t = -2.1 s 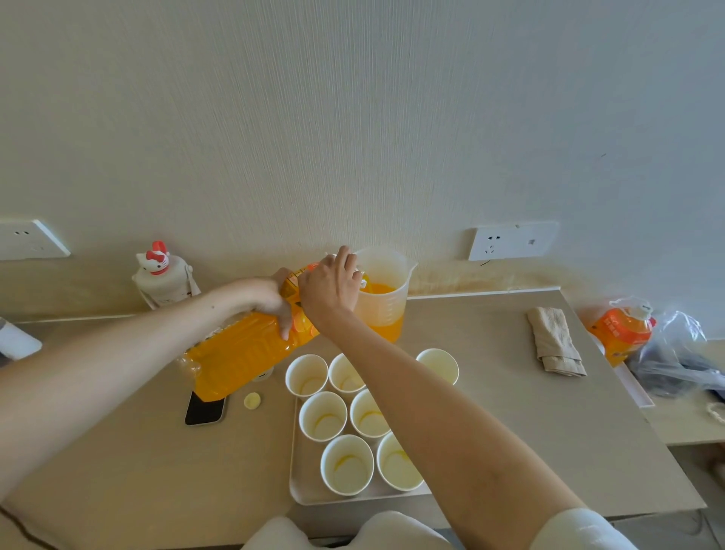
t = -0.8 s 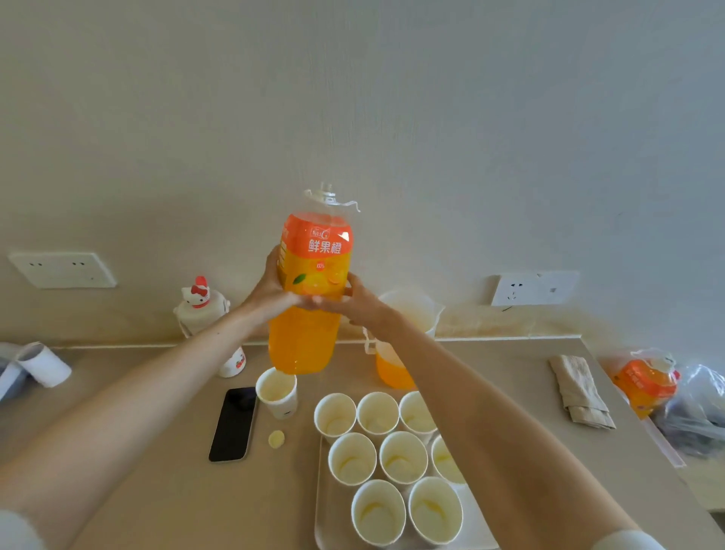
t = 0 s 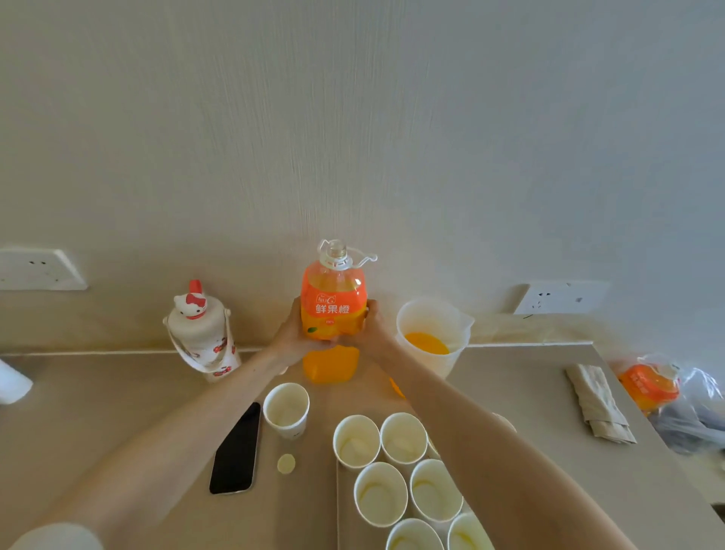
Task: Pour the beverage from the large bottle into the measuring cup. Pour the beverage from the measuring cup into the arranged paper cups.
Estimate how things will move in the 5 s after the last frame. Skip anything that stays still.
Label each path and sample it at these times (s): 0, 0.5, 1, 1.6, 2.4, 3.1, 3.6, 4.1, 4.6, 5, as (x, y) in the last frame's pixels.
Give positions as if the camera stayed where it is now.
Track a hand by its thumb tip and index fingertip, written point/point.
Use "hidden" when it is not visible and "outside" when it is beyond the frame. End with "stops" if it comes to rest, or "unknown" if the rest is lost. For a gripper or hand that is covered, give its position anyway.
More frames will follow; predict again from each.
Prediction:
large orange juice bottle: (333, 316) (326, 328) stops
translucent plastic measuring cup: (428, 346) (428, 346) (428, 346) (428, 346) (427, 350) (444, 336) (440, 314) (444, 352) (450, 414) (451, 436)
left hand: (341, 345)/(323, 298) (333, 361)/(314, 316) (311, 361)/(311, 359) (384, 360)/(381, 348) (402, 356)/(405, 367) (439, 335)/(449, 338) (431, 292)/(418, 317) (446, 325)/(411, 347) (478, 385)/(405, 393) (470, 377)/(422, 409)
right hand: (328, 341)/(359, 307) (326, 349)/(354, 320) (328, 344)/(343, 323) (421, 384)/(423, 385) (428, 370)/(456, 332) (446, 357)/(463, 319) (448, 327)/(462, 290) (445, 364)/(483, 324) (449, 428)/(488, 385) (454, 451)/(490, 414)

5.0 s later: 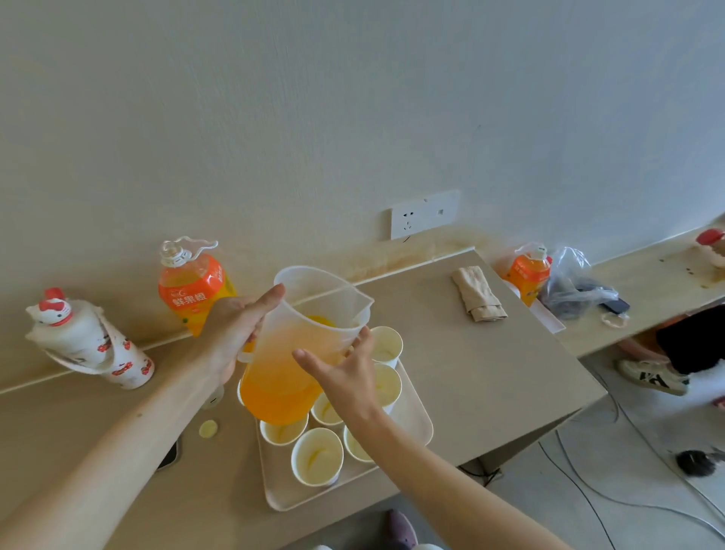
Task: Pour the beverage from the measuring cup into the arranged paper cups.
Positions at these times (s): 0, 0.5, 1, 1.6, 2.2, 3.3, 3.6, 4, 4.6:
translucent plastic measuring cup: (301, 345) (312, 346) (315, 351) (317, 350) (318, 351) (322, 351) (321, 349) (317, 350) (314, 352)
left hand: (283, 287)/(248, 326) (303, 291)/(263, 328) (307, 293)/(273, 328) (316, 288)/(281, 319) (323, 287)/(289, 317) (333, 286)/(295, 309) stops
right hand: (289, 353)/(342, 320) (302, 356)/(345, 328) (305, 358)/(343, 335) (312, 356)/(349, 336) (316, 352)/(350, 336) stops

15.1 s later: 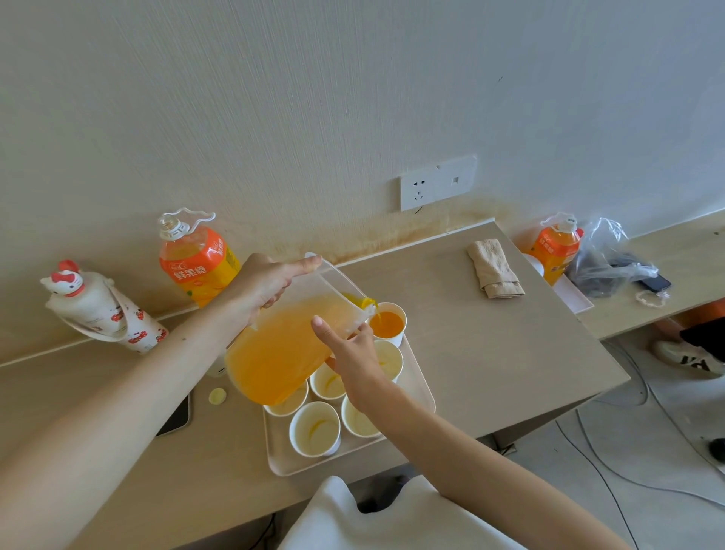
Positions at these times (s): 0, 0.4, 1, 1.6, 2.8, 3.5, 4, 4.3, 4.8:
translucent plastic measuring cup: (296, 332) (297, 332) (298, 331) (297, 329) (298, 324) (304, 315) (281, 343) (268, 387) (285, 400)
left hand: (319, 254)/(283, 283) (323, 255)/(286, 281) (323, 253)/(285, 279) (323, 252)/(285, 277) (324, 247)/(282, 270) (306, 248)/(267, 278) (273, 265)/(227, 314) (277, 302)/(225, 344) (300, 315)/(253, 358)
right hand: (309, 319)/(340, 312) (312, 319)/(342, 312) (313, 317)/(342, 312) (312, 316)/(341, 310) (311, 311)/(341, 309) (311, 312)/(350, 292) (264, 363)/(325, 322) (258, 409)/(314, 366) (281, 412)/(330, 380)

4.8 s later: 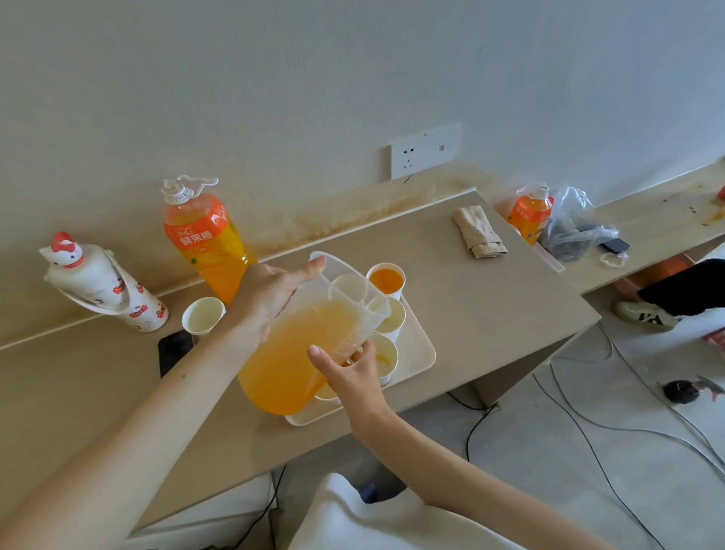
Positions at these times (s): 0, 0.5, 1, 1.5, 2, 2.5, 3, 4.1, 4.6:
left hand: (323, 254)/(285, 292) (328, 253)/(289, 284) (331, 252)/(291, 280) (332, 250)/(290, 278) (332, 248)/(288, 273) (332, 249)/(292, 276) (332, 250)/(292, 276) (331, 251)/(292, 279) (331, 251)/(298, 278)
right hand: (309, 346)/(346, 323) (311, 343)/(343, 322) (309, 341)/(337, 326) (313, 340)/(338, 325) (312, 338)/(335, 320) (312, 338)/(335, 323) (314, 338)/(336, 320) (311, 340)/(333, 324) (309, 342)/(330, 325)

